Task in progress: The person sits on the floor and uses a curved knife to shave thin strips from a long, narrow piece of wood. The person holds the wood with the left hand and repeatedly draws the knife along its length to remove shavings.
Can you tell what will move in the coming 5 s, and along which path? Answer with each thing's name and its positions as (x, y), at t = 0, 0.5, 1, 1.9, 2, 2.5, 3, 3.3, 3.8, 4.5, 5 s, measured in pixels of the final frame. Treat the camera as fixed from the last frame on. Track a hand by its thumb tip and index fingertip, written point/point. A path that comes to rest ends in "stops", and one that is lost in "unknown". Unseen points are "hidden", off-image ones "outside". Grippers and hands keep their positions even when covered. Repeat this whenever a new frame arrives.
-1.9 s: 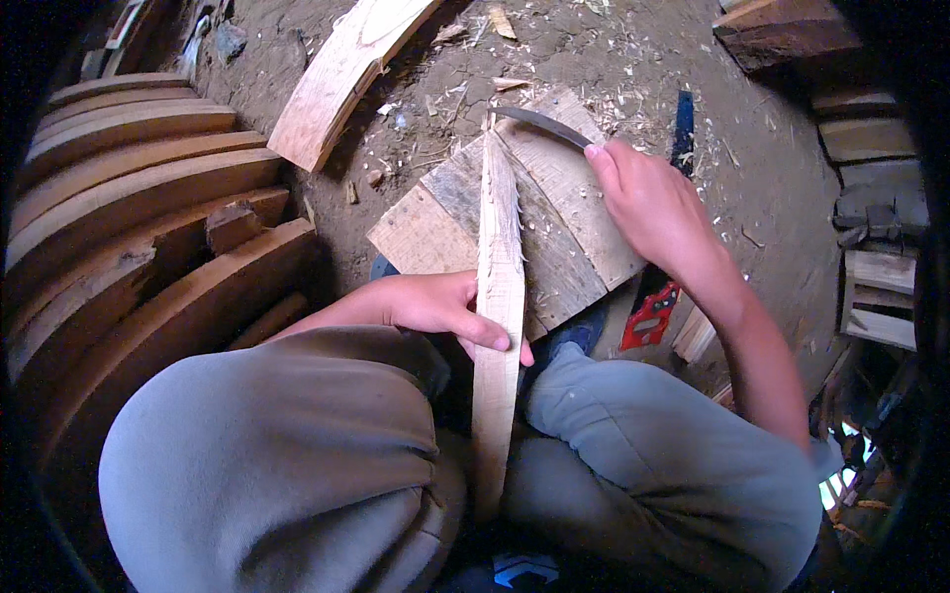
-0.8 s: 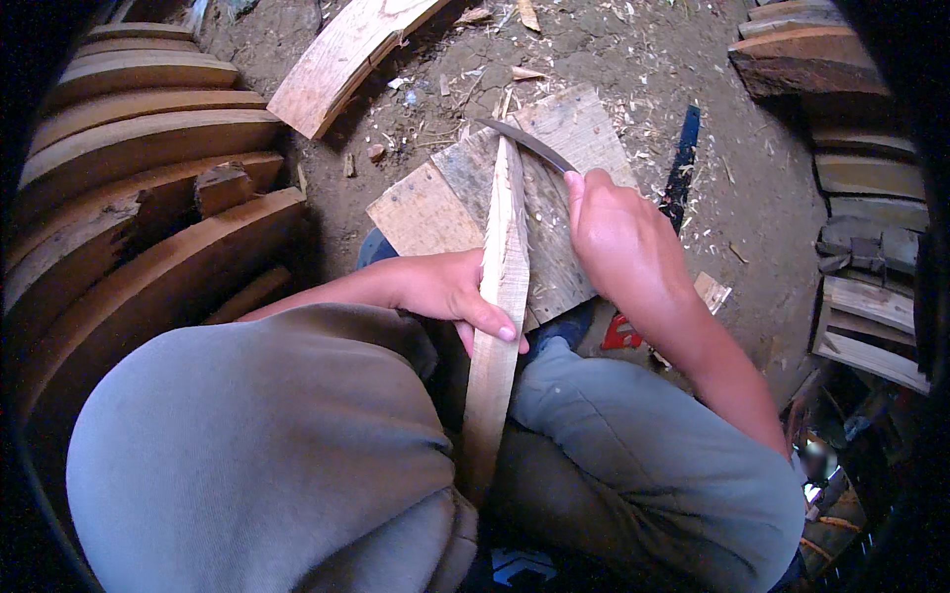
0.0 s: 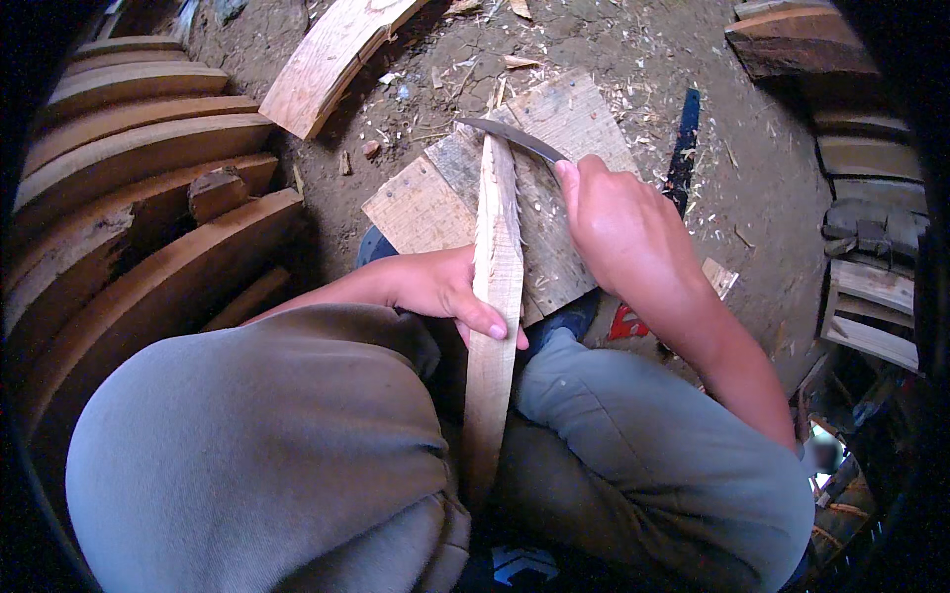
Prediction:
long tapered wooden stick: (496, 308) (492, 301) (490, 304) (488, 306) (489, 306) (489, 305) (480, 306) (483, 304) (480, 308) (478, 309) (471, 308)
curved knife: (534, 145) (530, 139) (530, 143) (524, 136) (528, 140) (525, 129) (516, 138) (517, 136) (508, 132) (513, 136) (494, 91)
left hand: (501, 341)/(516, 310) (495, 339)/(521, 305) (495, 338)/(520, 302) (491, 338)/(511, 306) (493, 339)/(515, 306) (495, 338)/(512, 305) (482, 336)/(502, 302) (487, 335)/(504, 302) (484, 333)/(509, 303) (485, 340)/(507, 296) (479, 340)/(495, 299)
right hand: (571, 171)/(592, 192) (564, 162)/(589, 187) (563, 167)/(589, 191) (551, 159)/(576, 184) (557, 162)/(580, 188) (548, 154)/(571, 179) (543, 164)/(570, 186) (546, 160)/(570, 183) (535, 153)/(556, 175) (543, 158)/(567, 182) (519, 116)/(548, 138)

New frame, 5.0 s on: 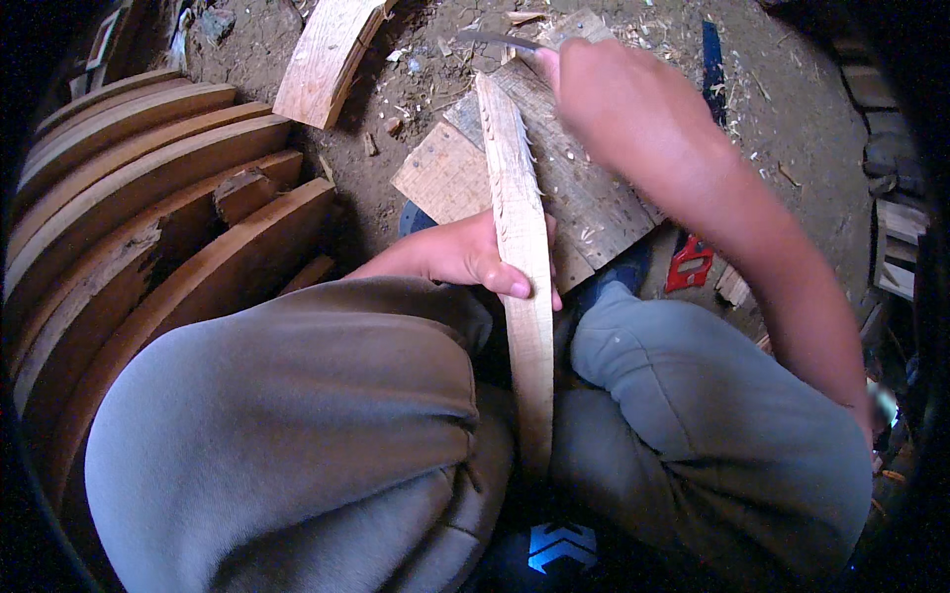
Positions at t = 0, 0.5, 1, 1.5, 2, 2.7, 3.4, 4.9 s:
long tapered wooden stick: (524, 267) (546, 259) (545, 258) (543, 257) (542, 257) (557, 258) (563, 252) (551, 258)
curved knife: (520, 43) (554, 5) outside (549, 5) (546, 1) (562, 6) outside (580, 35)
left hand: (533, 299)/(550, 257) (548, 323)/(565, 280) (545, 322)/(561, 288) (544, 322)/(561, 284) (540, 325)/(561, 283) (572, 300)/(575, 271) (568, 274)/(559, 278) (551, 262)/(585, 260)
right hand: (550, 64)/(585, 85) (521, 36)/(577, 57) (520, 8)/(562, 34) (524, 40)/(514, 49) (525, 45)/(511, 38) (532, 36)/(551, 58) (547, 22)/(553, 53) (578, 47)/(594, 69)

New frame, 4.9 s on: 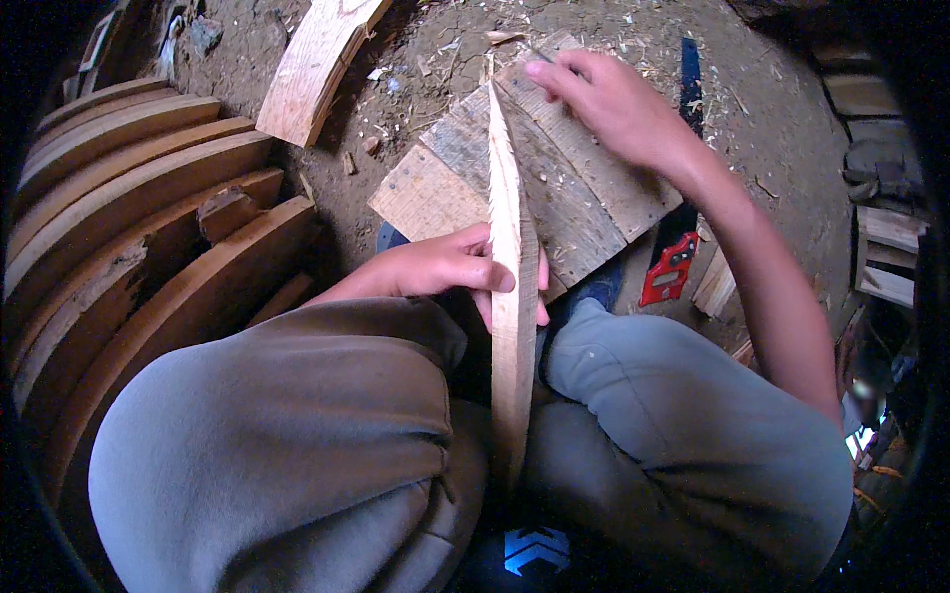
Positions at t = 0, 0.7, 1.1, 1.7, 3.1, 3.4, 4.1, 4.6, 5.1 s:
curved knife: (537, 55) (531, 133) (520, 130) (521, 111) (535, 127) (536, 119) (538, 101) (527, 122) (516, 112)
left hand: (513, 284)/(548, 278) (527, 283)/(535, 293) (527, 285)/(535, 291) (529, 288)/(538, 291) (530, 287)/(539, 282) (531, 283)/(541, 272) (524, 288)/(538, 283) (523, 289)/(535, 279) (518, 281)/(528, 265)
right hand: (535, 68)/(552, 88) (569, 146)/(596, 164) (552, 155)/(587, 170) (554, 127)/(584, 143) (562, 154)/(595, 171) (555, 142)/(590, 157) (569, 123)/(597, 142) (557, 148)/(591, 164) (538, 137)/(572, 150)

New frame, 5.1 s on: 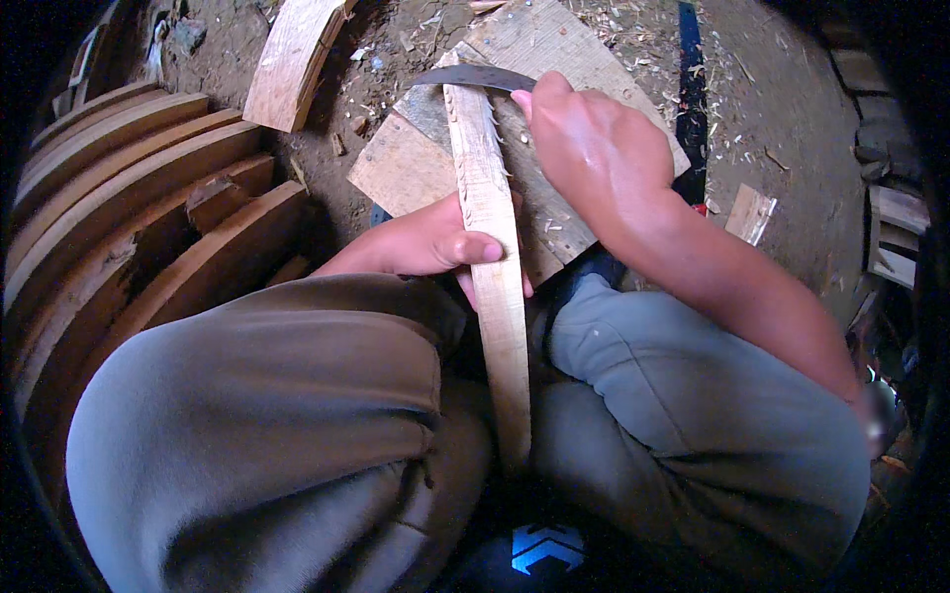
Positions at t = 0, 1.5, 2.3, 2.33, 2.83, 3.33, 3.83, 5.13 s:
long tapered wooden stick: (494, 264) (494, 260) (482, 243) (487, 244) (494, 212) (492, 219) (524, 209) (556, 245)
curved knife: (502, 79) (487, 71) (495, 60) (500, 60) (500, 62) (485, 63) outside (540, 53)
left hand: (507, 253)/(523, 238) (508, 256)/(528, 215) (507, 252)/(526, 267) (512, 254)/(528, 271) (524, 250)/(496, 287) (518, 253)/(506, 282) (548, 244)/(547, 241) (570, 205)/(573, 217)
right hand: (527, 102)/(565, 116) (522, 89)/(561, 102) (524, 68)/(570, 78) (528, 68)/(573, 77) (531, 70)/(583, 79) (518, 81)/(562, 89) outside/(636, 26) (569, 66)/(621, 90)

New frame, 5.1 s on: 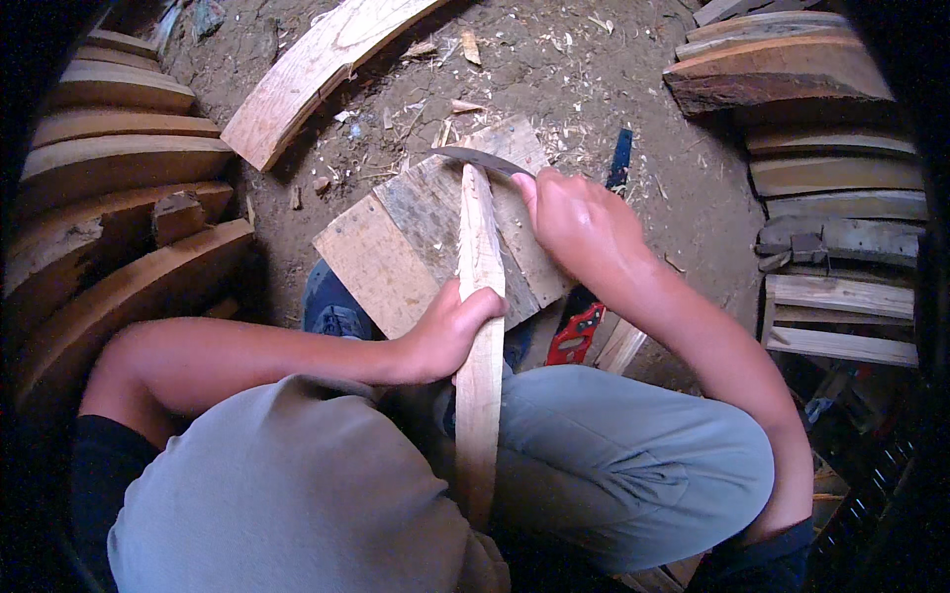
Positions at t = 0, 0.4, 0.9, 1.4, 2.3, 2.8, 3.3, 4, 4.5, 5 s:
long tapered wooden stick: (481, 329) (482, 325) (485, 327) (470, 320) (467, 305) (466, 308) (466, 309) (480, 300) (501, 305) (509, 308)
curved knife: (500, 165) (500, 162) (582, 120) (507, 163) (487, 126) (487, 144) (490, 139) (538, 97) (554, 99) (560, 105)
left hand: (498, 297)/(497, 306) (498, 294)/(497, 313) (499, 322)/(500, 328) (485, 290)/(482, 311) (479, 279)/(483, 293) (476, 279)/(481, 302) (477, 279)/(482, 299) (496, 299)/(502, 302) (516, 332)/(516, 326) (524, 326)/(521, 329)
right hand: (522, 182)/(555, 206) (518, 182)/(553, 199) (586, 132)/(599, 162) (533, 171)/(561, 195) (504, 145)/(539, 169) (514, 152)/(546, 183) (505, 150)/(539, 178) (507, 119)/(518, 146) (526, 126)/(536, 142) (538, 123)/(547, 141)

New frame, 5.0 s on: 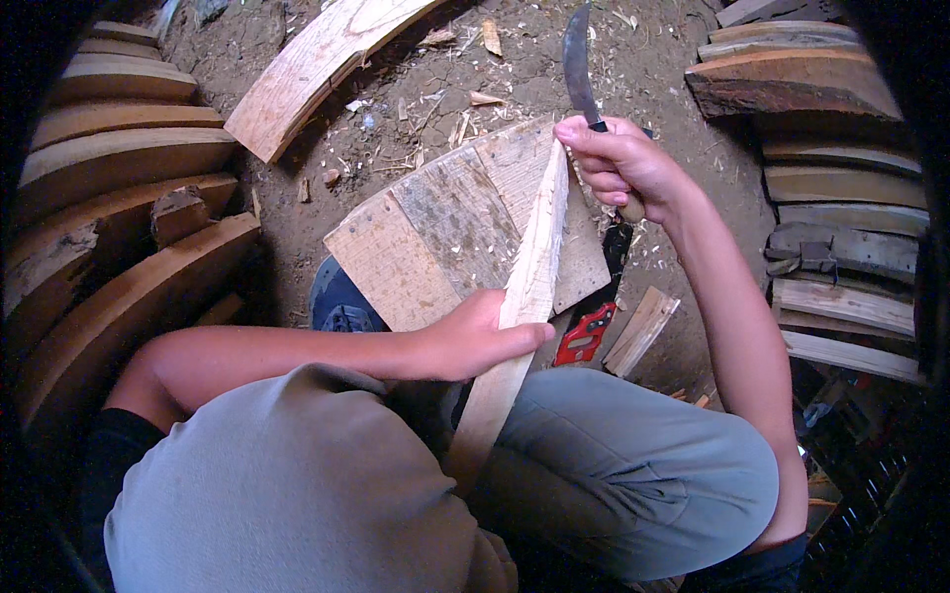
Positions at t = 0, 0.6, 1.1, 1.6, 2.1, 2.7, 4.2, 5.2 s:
left hand: (540, 334)/(536, 335) (550, 333)/(546, 311) (549, 341)/(543, 305) (539, 321)/(536, 330) (539, 320)/(535, 332) (538, 320)/(537, 331) (523, 321)/(523, 330) (528, 335)/(527, 345)
right hand: (564, 124)/(571, 144) (575, 113)/(576, 141) (575, 120)/(565, 142) (582, 106)/(565, 140) (589, 116)/(569, 136) (588, 117)/(570, 137) (572, 125)/(547, 130) (555, 140)/(546, 144)

